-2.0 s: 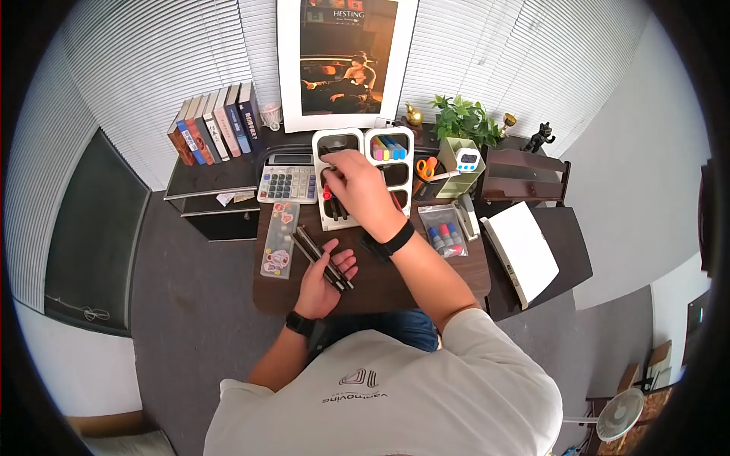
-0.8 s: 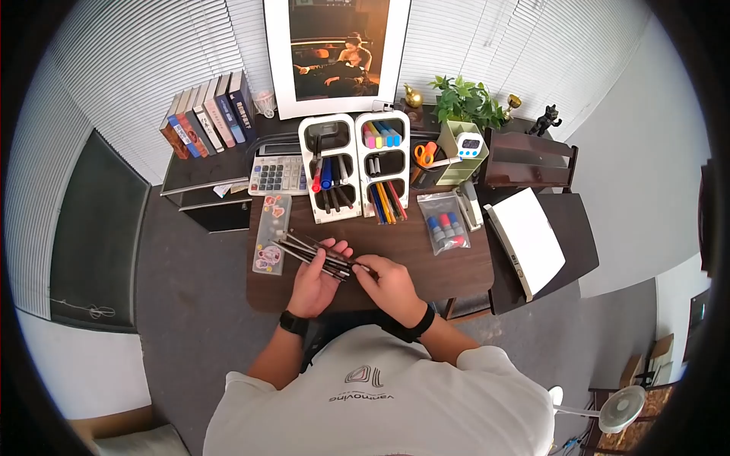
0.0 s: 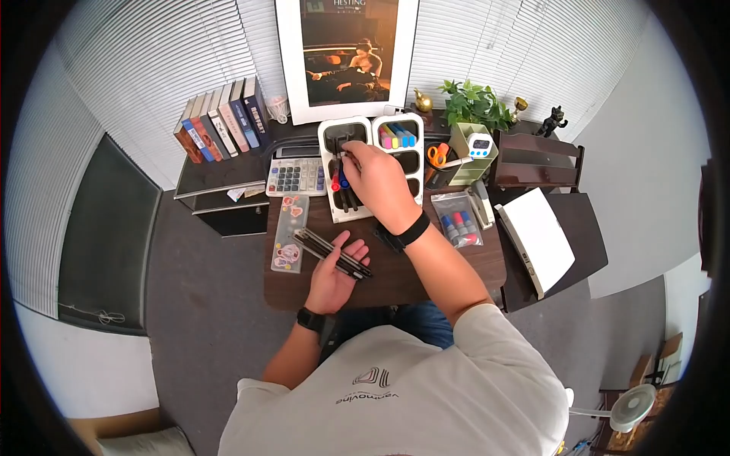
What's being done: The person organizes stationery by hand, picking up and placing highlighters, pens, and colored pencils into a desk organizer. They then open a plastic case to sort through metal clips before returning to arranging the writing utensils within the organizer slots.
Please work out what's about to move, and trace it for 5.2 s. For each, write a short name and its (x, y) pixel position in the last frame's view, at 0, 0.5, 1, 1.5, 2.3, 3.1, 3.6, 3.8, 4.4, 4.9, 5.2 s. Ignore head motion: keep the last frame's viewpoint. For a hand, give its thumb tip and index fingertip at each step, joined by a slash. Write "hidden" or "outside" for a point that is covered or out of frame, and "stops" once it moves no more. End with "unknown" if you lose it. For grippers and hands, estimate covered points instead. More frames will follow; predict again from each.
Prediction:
black pen: hidden hidden (353, 247) (343, 147) (342, 146) hidden hidden hidden hidden hidden hidden
black pen: hidden hidden hidden hidden (361, 252) (350, 146) (348, 146) (348, 146) hidden hidden hidden
black pen: hidden hidden hidden hidden hidden (336, 247) (339, 248) (396, 230) (351, 147) stops
black pen: hidden hidden hidden hidden hidden (334, 247) (335, 247) (335, 245) (336, 248) (350, 249) (410, 216)
right hand: (348, 160)/(349, 149) (353, 191)/(354, 177) (380, 256)/(381, 246) (356, 162)/(354, 148) (381, 260)/(380, 252) (367, 179)/(362, 163) (376, 264)/(377, 255) (411, 233)/(413, 222) (364, 173)/(364, 157) (379, 265)/(382, 257) (418, 227)/(418, 213)

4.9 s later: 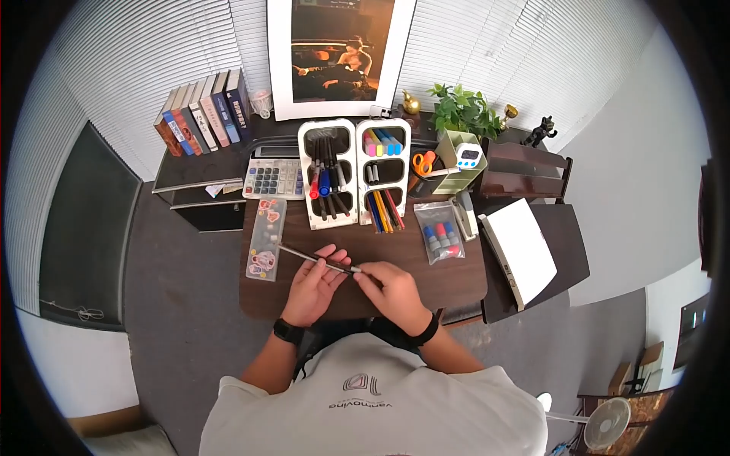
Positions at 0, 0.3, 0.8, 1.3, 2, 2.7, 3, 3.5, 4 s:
black pen: (327, 262) (393, 239) (335, 156) (328, 153) hidden hidden hidden hidden hidden
black pen with gray barrel: (315, 260) (314, 260) (314, 261) (359, 251) (331, 154) (328, 226) (306, 184) (312, 163) (314, 154)
left hand: (319, 260)/(330, 246) (317, 259)/(329, 247) (315, 259)/(327, 247) (346, 280)/(355, 272) (326, 264)/(337, 253) (330, 282)/(336, 281) (295, 199)/(302, 214) (305, 167)/(305, 190) (294, 161)/(305, 177)
right hand: (358, 278)/(360, 270) (400, 246)/(401, 232) (351, 173)/(354, 155) (365, 242)/(369, 238) (341, 161)/(345, 150) (394, 242)/(388, 229) (429, 278)/(423, 276) (431, 273)/(424, 270) (425, 269)/(418, 268)

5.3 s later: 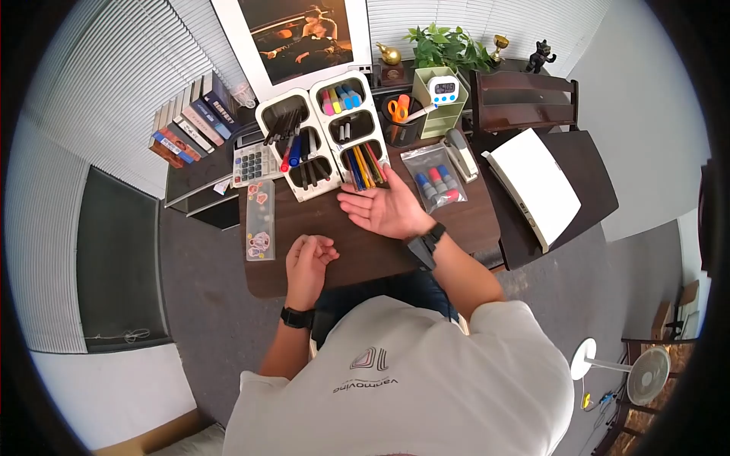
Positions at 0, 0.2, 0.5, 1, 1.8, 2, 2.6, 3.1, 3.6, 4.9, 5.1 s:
olive green pencil: hidden hidden (375, 166) (370, 215) (342, 230) (345, 225) (334, 224) (356, 173) stops
yellow pencil: hidden hidden hidden (353, 227) (336, 230) (342, 228) (332, 224) (341, 231) (338, 232) (363, 224) (390, 182)
pink pencil: (375, 163) (372, 164) (363, 166) (348, 195) (325, 239) stops
left hand: (309, 236)/(318, 247) (303, 241)/(313, 252) (312, 239)/(322, 245) (368, 233)/(366, 227) (340, 228)/(348, 219) (333, 227)/(347, 214) (333, 231)/(340, 221) (328, 230)/(344, 218) (327, 232)/(341, 221) (332, 228)/(343, 214) (328, 226)/(344, 212)
right hand: (386, 164)/(348, 187) (377, 156)/(347, 172) (370, 182)/(368, 196) (362, 266)/(363, 248) (367, 255)/(373, 250) (365, 265)/(367, 251) (374, 259)/(368, 248) (362, 197)/(361, 176) (361, 207)/(364, 177) (402, 234)/(401, 224) (419, 200)/(421, 190)

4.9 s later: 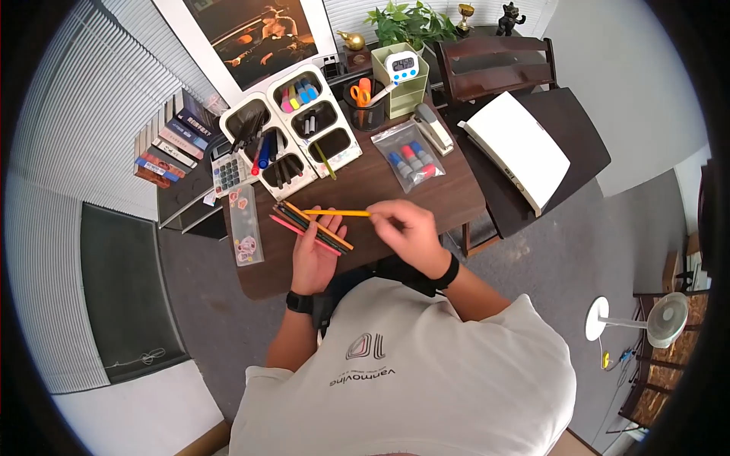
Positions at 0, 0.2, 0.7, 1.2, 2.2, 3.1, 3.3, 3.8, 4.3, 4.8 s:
yellow pencil: (338, 213) (357, 168) (328, 159) stops
orange pencil: (319, 226) (323, 223) (322, 226) (325, 224) (329, 157) stops
brown pencil: hidden hidden hidden hidden (316, 227) (312, 218) (345, 154) (349, 151) (334, 159) (332, 159)
right hand: (377, 218)/(374, 208) (387, 182)/(387, 171) (345, 183)/(339, 166) (350, 239)/(355, 235) (349, 177)/(336, 156) (352, 226)/(352, 217) (377, 184)/(376, 167) (365, 162)/(359, 146) (341, 186)/(334, 156) (342, 234)/(351, 230)

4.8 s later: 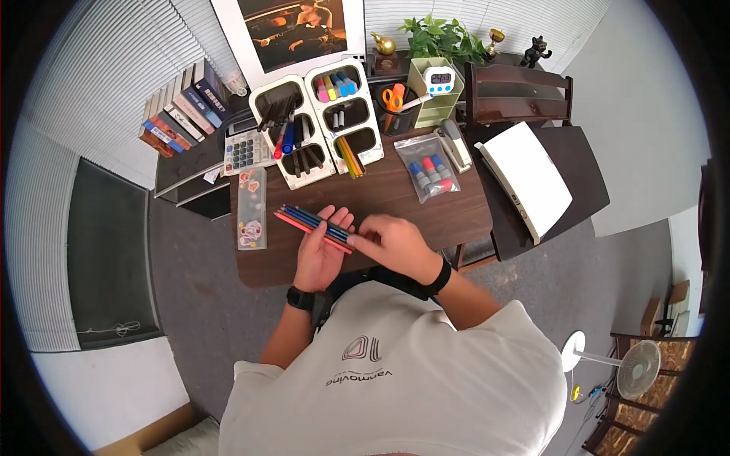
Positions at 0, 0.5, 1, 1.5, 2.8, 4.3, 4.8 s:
dark green pencil: (323, 222) (378, 170) (355, 155) stops
dark navy pencil: (317, 223) (324, 218) (327, 217) (324, 215) (364, 153) (364, 153) hidden
blue pencil: (315, 226) (320, 221) (324, 221) (321, 217) (327, 213) (359, 152) (359, 152)
reddish brown pencil: hidden (318, 224) (321, 224) (320, 220) (324, 218) (372, 186) (367, 151)
pink pencil: (313, 233) (315, 227) (320, 226) (319, 224) (323, 223) (322, 225) (334, 223)
right hand: (359, 233)/(367, 231) (411, 189)/(407, 174) (369, 178)/(362, 154) (359, 239)/(362, 235) (362, 239)/(364, 230) (398, 196)/(396, 187) (380, 167)/(380, 153)

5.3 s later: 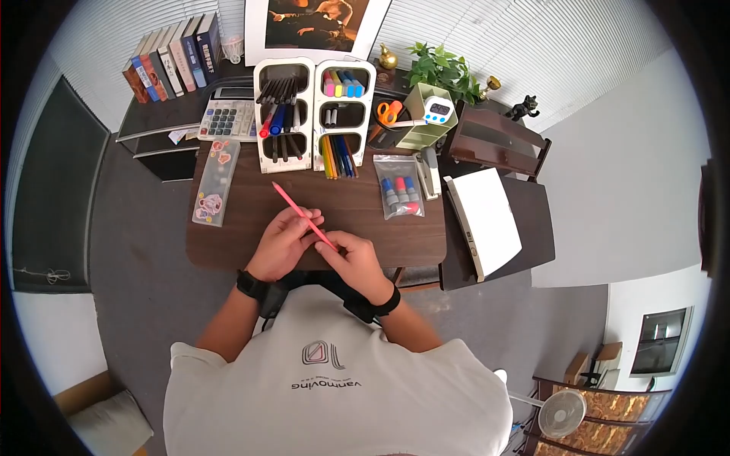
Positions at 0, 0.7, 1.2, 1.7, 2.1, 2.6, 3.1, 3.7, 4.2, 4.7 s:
pink pencil: (305, 217) (350, 149) stops
pair of white markers with black caps: (331, 116) (331, 116) (331, 116) (331, 116) (331, 116) (328, 113) (327, 225) (321, 235) (346, 116) (326, 111)
left hand: (299, 218)/(305, 210) (288, 213)/(305, 206) (289, 213)/(306, 205) (288, 213)/(304, 204) (286, 214)/(304, 206) (285, 215)/(302, 205) (303, 221)/(313, 212) (299, 217)/(311, 221) (274, 217)/(283, 209) (273, 215)/(283, 208)
right hand: (322, 245)/(322, 237) (356, 159)/(365, 176) (358, 171)/(364, 188) (275, 180)/(276, 158) (296, 158)/(300, 149) (334, 126)/(335, 114) (350, 225)/(346, 219) (334, 245)/(333, 231) (352, 119)/(354, 116) (339, 95)/(324, 75)

